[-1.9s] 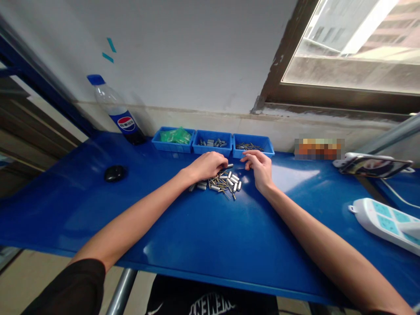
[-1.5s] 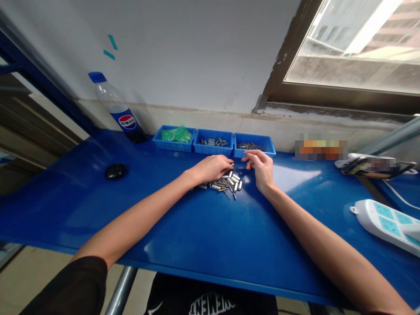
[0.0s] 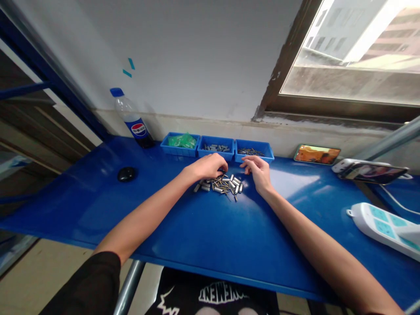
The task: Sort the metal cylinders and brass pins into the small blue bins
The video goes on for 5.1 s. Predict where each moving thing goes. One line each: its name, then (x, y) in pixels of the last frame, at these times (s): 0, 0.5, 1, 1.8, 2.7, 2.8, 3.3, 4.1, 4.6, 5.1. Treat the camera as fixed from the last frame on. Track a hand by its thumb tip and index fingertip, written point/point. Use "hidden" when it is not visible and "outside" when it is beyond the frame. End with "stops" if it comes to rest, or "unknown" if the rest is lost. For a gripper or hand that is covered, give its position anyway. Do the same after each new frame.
left hand: (220, 173)/(227, 174) (225, 168)/(230, 169) (229, 168)/(232, 165) (224, 168)/(229, 169) (231, 167)/(230, 164) (231, 167)/(230, 165) (228, 171)/(227, 167) (224, 167)/(229, 165) (228, 170)/(229, 169) (214, 171)/(220, 171)
right hand: (245, 160)/(242, 160) (245, 160)/(242, 160) (234, 169)/(232, 166) (250, 157)/(254, 148) (238, 165)/(237, 164) (237, 166)/(236, 164) (240, 164)/(238, 162) (244, 162)/(241, 160) (236, 171)/(233, 167) (249, 161)/(250, 146)

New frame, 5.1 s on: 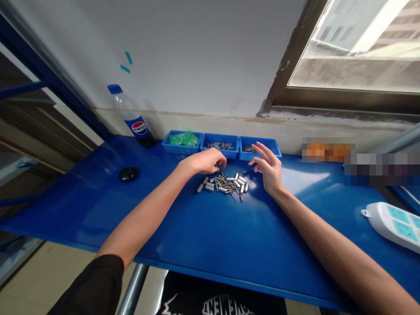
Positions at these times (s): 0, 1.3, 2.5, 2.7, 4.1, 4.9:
thin brass pin: (221, 170) (236, 164) hidden hidden hidden hidden
left hand: (217, 169)/(224, 170) (232, 166)/(233, 164) (226, 166)/(231, 167) (229, 167)/(234, 165) (227, 165)/(233, 162) (231, 170)/(231, 162)
right hand: (254, 159)/(256, 143) (240, 168)/(239, 161) (243, 164)/(239, 161) (239, 167)/(237, 164) (250, 160)/(247, 154) (248, 158)/(247, 155)

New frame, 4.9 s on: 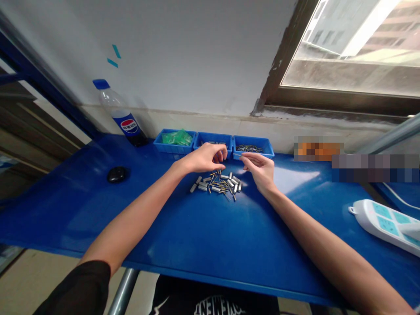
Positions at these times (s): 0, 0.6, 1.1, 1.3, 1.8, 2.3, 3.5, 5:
thin brass pin: hidden (219, 172) (220, 167) (220, 167) (230, 163) hidden hidden hidden
left hand: (225, 170)/(225, 162) (215, 173)/(220, 173) (225, 159)/(233, 156) (227, 161)/(231, 161) (228, 166)/(227, 164) (214, 175)/(220, 175) (230, 163)/(225, 162) (211, 168)/(216, 167)
right hand: (242, 157)/(241, 155) (245, 156)/(246, 149) (241, 158)/(241, 155) (236, 163)/(235, 158) (235, 165)/(234, 163) (242, 159)/(243, 150) (235, 166)/(233, 161) (242, 160)/(243, 150)

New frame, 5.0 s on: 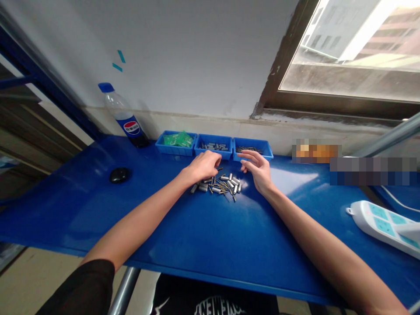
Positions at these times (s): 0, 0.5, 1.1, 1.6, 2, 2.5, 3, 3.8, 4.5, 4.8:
thin brass pin: (220, 170) (230, 163) hidden hidden hidden hidden hidden hidden hidden hidden
left hand: (212, 169)/(217, 169) (226, 164)/(229, 161) (226, 170)/(227, 162) (220, 167)/(227, 168) (230, 161)/(230, 161) (230, 164)/(228, 163) (232, 181)/(238, 179) (223, 168)/(231, 167) (224, 152)/(225, 151) (221, 155)/(225, 154)
right hand: (242, 161)/(243, 152) (236, 166)/(234, 161) (241, 159)/(240, 155) (243, 160)/(244, 149) (237, 163)/(234, 158) (237, 164)/(236, 161) (243, 160)/(247, 146) (243, 160)/(243, 151) (234, 164)/(233, 163) (236, 162)/(234, 162)

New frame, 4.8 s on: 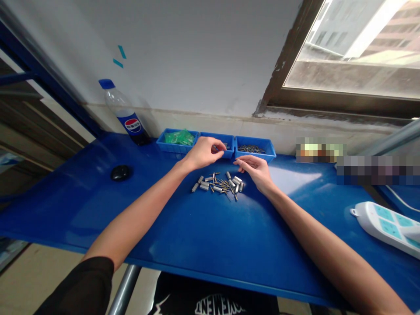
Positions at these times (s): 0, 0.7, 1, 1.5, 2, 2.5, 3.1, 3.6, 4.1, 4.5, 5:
silver metal cylinder: hidden hidden hidden hidden hidden (229, 174) (230, 171) (230, 171) (228, 166) (228, 164) hidden
left hand: (223, 153)/(227, 152) (221, 164)/(229, 166) (231, 158)/(232, 157) (233, 162)/(229, 162) (230, 176)/(241, 178) (223, 174)/(230, 174) (231, 165)/(236, 163) (230, 161)/(235, 161) (226, 169)/(238, 167) (230, 167)/(238, 163) (219, 144)/(223, 140)
right hand: (237, 161)/(236, 161) (238, 159)/(237, 161) (238, 162)/(235, 160) (237, 164)/(236, 160) (248, 155)/(251, 147) (248, 156)/(249, 150) (241, 161)/(239, 159) (247, 159)/(244, 157) stops

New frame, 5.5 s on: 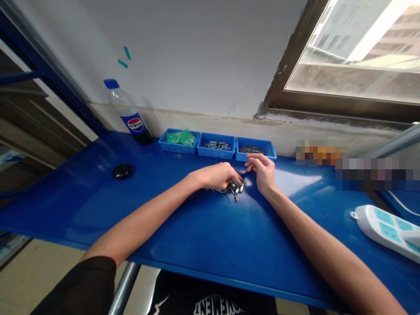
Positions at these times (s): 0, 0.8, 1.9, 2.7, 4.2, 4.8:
silver metal cylinder: hidden (241, 188) (241, 185) (235, 169) hidden hidden
left hand: (227, 182)/(246, 191) (229, 170)/(237, 170) (241, 193)/(248, 188) (239, 176)/(242, 171) (228, 174)/(238, 175) (240, 169)/(238, 167)

